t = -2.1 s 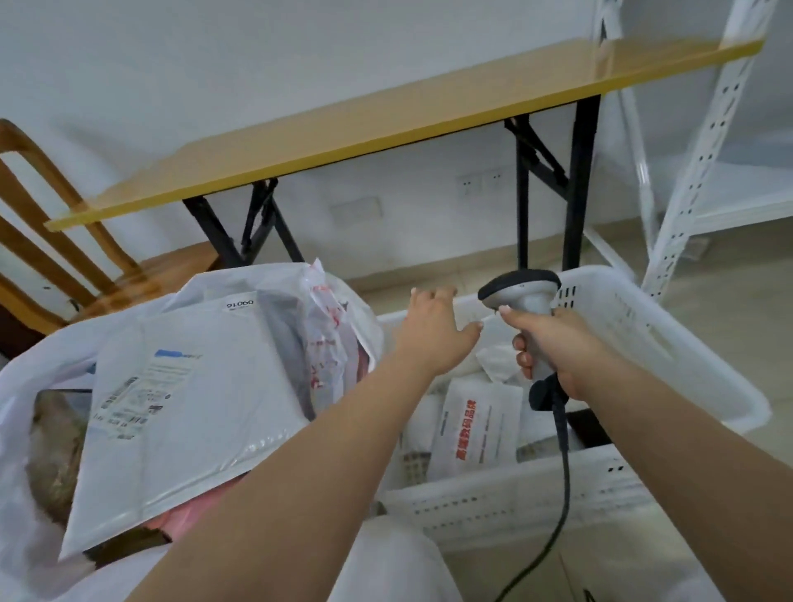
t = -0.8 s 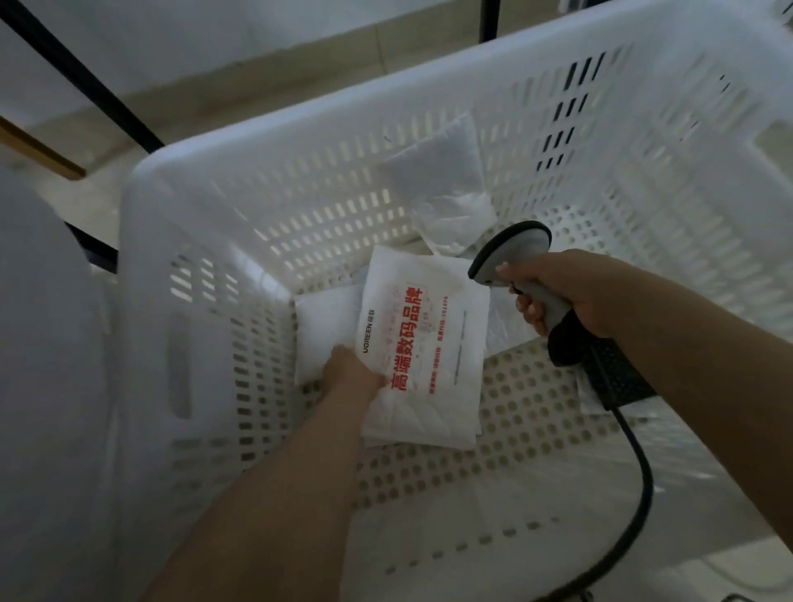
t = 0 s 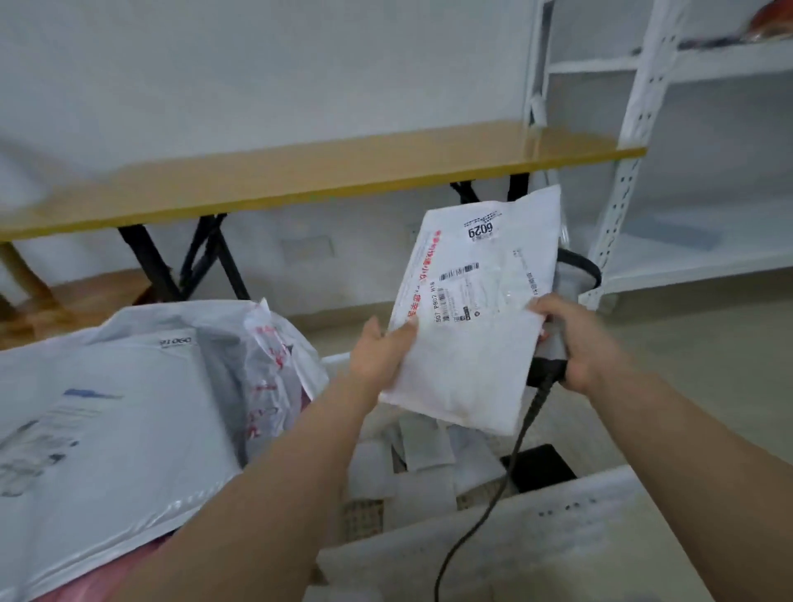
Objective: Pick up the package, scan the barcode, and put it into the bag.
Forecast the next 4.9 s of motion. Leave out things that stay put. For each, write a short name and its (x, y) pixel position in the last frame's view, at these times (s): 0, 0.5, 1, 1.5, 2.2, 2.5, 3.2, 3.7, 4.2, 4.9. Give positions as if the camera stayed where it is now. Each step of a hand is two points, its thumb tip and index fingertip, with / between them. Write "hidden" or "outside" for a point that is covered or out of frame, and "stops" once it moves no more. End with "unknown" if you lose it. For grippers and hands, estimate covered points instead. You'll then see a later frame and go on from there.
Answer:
gray corded barcode scanner: (566, 295) (549, 228) (491, 213) (401, 249) (478, 376) (470, 401) (499, 367) (549, 203) (508, 190) (410, 196)
large white mailer with red lettering: (475, 310) (364, 293) (292, 313) (5, 452) outside stops
small flat cream packet: (424, 392) (424, 392) (424, 392) (424, 392) (424, 392) (425, 405) (443, 376) (396, 245) (280, 284) (141, 318)
left hand: (427, 313)/(391, 325) (321, 296)/(320, 287) (267, 306)/(266, 296) (69, 353)/(51, 349) (410, 406)/(398, 395) (452, 434)/(417, 416) (410, 403)/(416, 398) (370, 286)/(375, 273) (270, 255)/(281, 251) (170, 268)/(188, 270)
right hand: (521, 307)/(533, 310) (504, 202)/(495, 254) (434, 177)/(438, 253) (343, 214)/(369, 269) (457, 374)/(469, 389) (454, 404)/(465, 410) (478, 364)/(488, 377) (497, 195)/(507, 238) (451, 266)/(520, 272) (345, 254)/(390, 265)

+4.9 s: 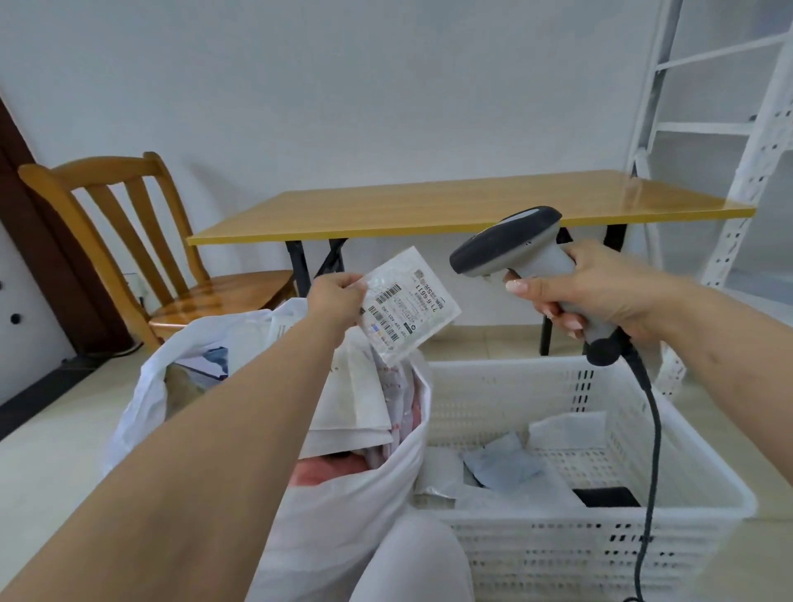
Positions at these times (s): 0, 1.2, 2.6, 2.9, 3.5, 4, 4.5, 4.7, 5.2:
gray corded barcode scanner: (540, 261) (563, 439) (695, 264) (692, 253) (603, 243) (497, 298) (563, 416) (560, 437) (573, 426)
small flat cream packet: (405, 305) hidden (272, 379) (272, 379) (272, 379) hidden hidden hidden hidden
gray-blue poly mailer: (502, 463) (488, 462) (483, 285) (455, 269) (400, 281) (322, 374) stops
glossy white poly mailer: (543, 492) (543, 492) (543, 492) (543, 492) (543, 492) (543, 492) (543, 492) (543, 492) (516, 477)
left hand: (360, 284)/(370, 286) (513, 480)/(489, 457) (445, 272)/(460, 279) (417, 257)/(429, 261) (365, 272)/(374, 280) (317, 295)/(301, 286) (495, 446)/(485, 437) (508, 482)/(492, 460) (493, 455)/(508, 451)
right hand: (503, 287)/(520, 295) (551, 441)/(558, 445) (650, 277)/(641, 297) (634, 273)/(681, 293) (555, 269)/(585, 280) (464, 311)/(479, 314) (546, 419)/(559, 428) (547, 440)/(553, 447) (559, 430)/(566, 439)

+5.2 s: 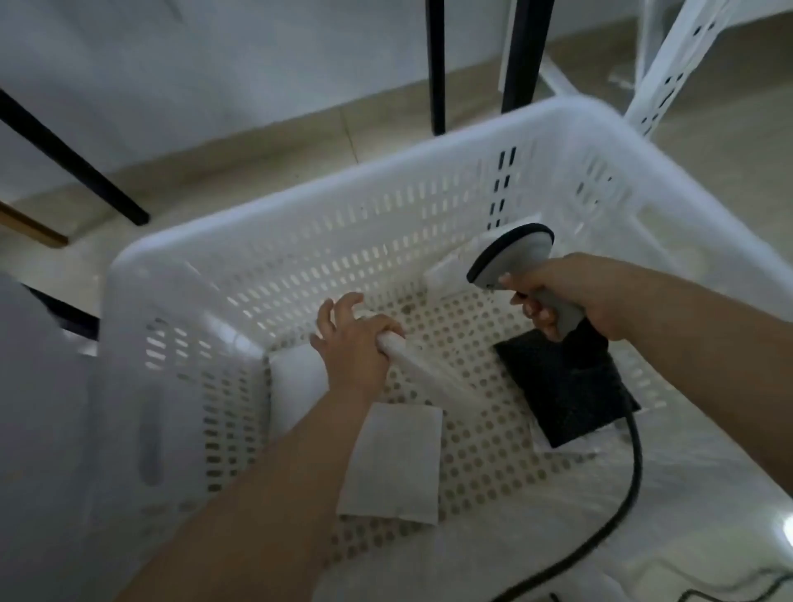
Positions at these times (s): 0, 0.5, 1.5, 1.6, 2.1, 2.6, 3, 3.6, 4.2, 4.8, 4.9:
gray corded barcode scanner: (525, 268) hidden hidden hidden hidden hidden hidden (416, 316) (493, 198) hidden hidden
small white padded packet: (297, 385) (297, 385) (297, 385) (297, 385) (297, 385) (297, 385) (297, 385) (290, 370) (327, 292) hidden hidden

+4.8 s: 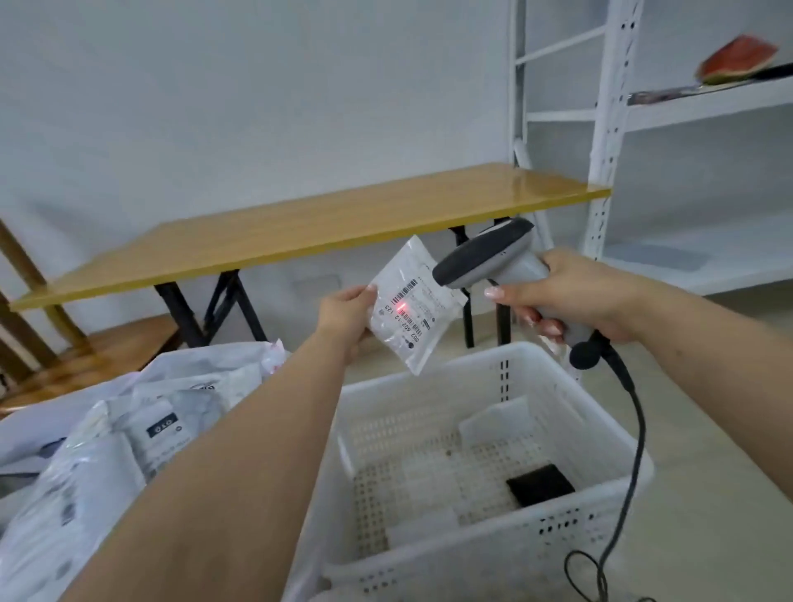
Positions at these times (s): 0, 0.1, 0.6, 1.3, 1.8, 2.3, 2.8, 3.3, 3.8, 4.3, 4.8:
gray corded barcode scanner: (518, 269) (523, 254) (486, 241) (359, 322) (521, 396) (525, 412) (520, 344) (495, 215) (421, 173) (283, 259) (478, 352)
small white padded packet: (415, 305) (407, 303) (354, 309) (13, 474) stops
long white mailer with black 010 mark: (496, 423) (496, 423) (496, 423) (496, 423) (496, 423) (489, 412) (459, 372) (394, 321) (311, 328) (88, 456) (88, 456)
left hand: (375, 291)/(382, 295) (367, 283)/(375, 287) (317, 284)/(327, 290) (187, 324)/(192, 311) (461, 410)/(452, 399) (474, 410)/(475, 423) (428, 370)/(427, 363) (339, 268)/(352, 272) (249, 263)/(264, 268) (1, 383)/outside (407, 359)/(403, 345)
right hand: (483, 294)/(526, 310) (486, 282)/(533, 297) (443, 276)/(486, 281) (325, 339)/(357, 347) (505, 402)/(513, 408) (512, 414)/(512, 422) (499, 350)/(505, 355) (454, 240)/(488, 246) (361, 212)/(396, 219) (236, 287)/(278, 292) (455, 367)/(471, 369)

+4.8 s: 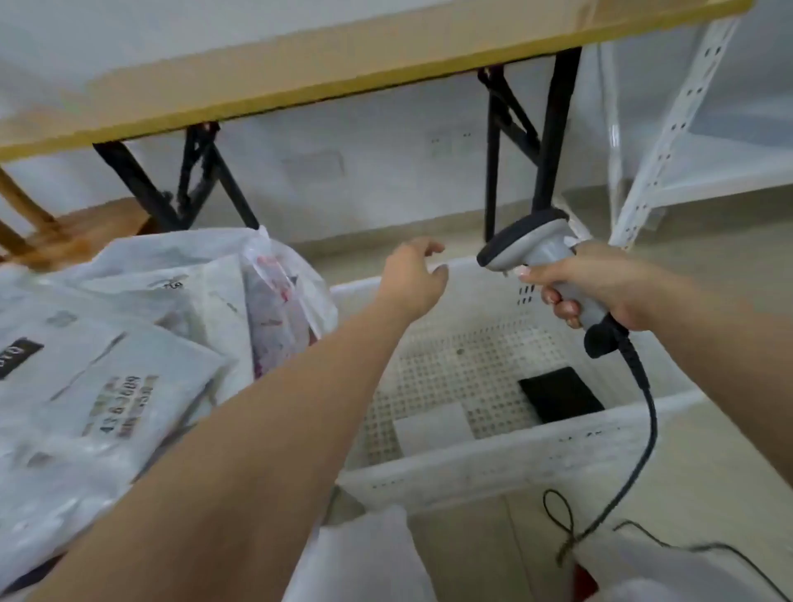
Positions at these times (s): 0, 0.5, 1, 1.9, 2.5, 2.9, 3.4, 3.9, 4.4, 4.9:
gray corded barcode scanner: (545, 258) (530, 356) (512, 355) outside hidden outside (501, 199) (516, 262) (582, 345) (589, 351)
square off-white padded packet: (434, 429) (453, 444) (469, 417) (404, 95) outside outside (181, 358) stops
black bubble mailer: (560, 395) (560, 395) (560, 395) (560, 395) (560, 395) (560, 395) (560, 395) (560, 395) (560, 395) (570, 412)
left hand: (443, 265)/(438, 248) (456, 425)/(431, 397) (471, 392)/(451, 411) (343, 155)/(361, 98) (223, 106)/(233, 34) outside (330, 239)/(311, 194) (414, 290)/(377, 254) (540, 383)/(525, 385) (559, 412)/(550, 412)
right hand: (512, 276)/(532, 280) (516, 361)/(526, 371) (498, 359)/(509, 369) outside unknown

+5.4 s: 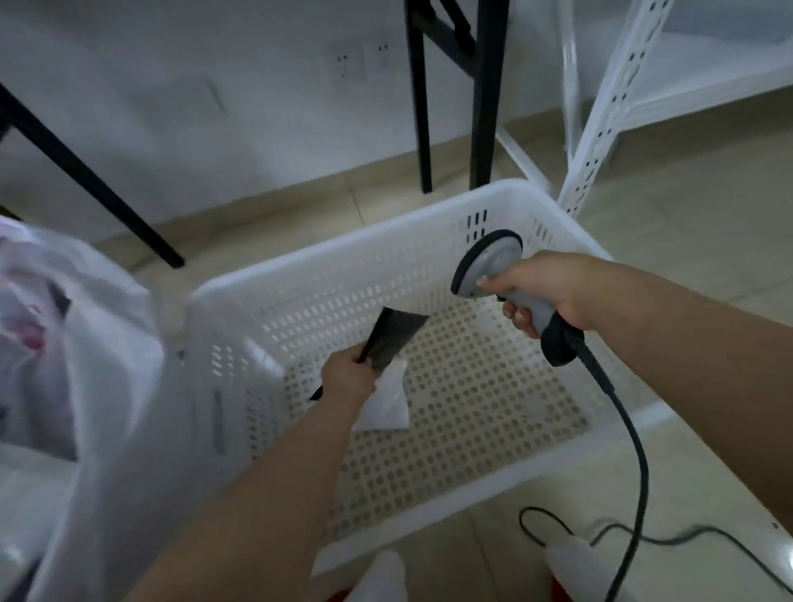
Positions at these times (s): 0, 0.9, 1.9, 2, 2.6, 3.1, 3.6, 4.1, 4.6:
gray corded barcode scanner: (503, 279) hidden hidden hidden hidden hidden (432, 307) (444, 334) (464, 243)
tiny thin white packet: (382, 400) (361, 392) (361, 392) (361, 392) (361, 392) (361, 392) (361, 392) (372, 387) (372, 304)

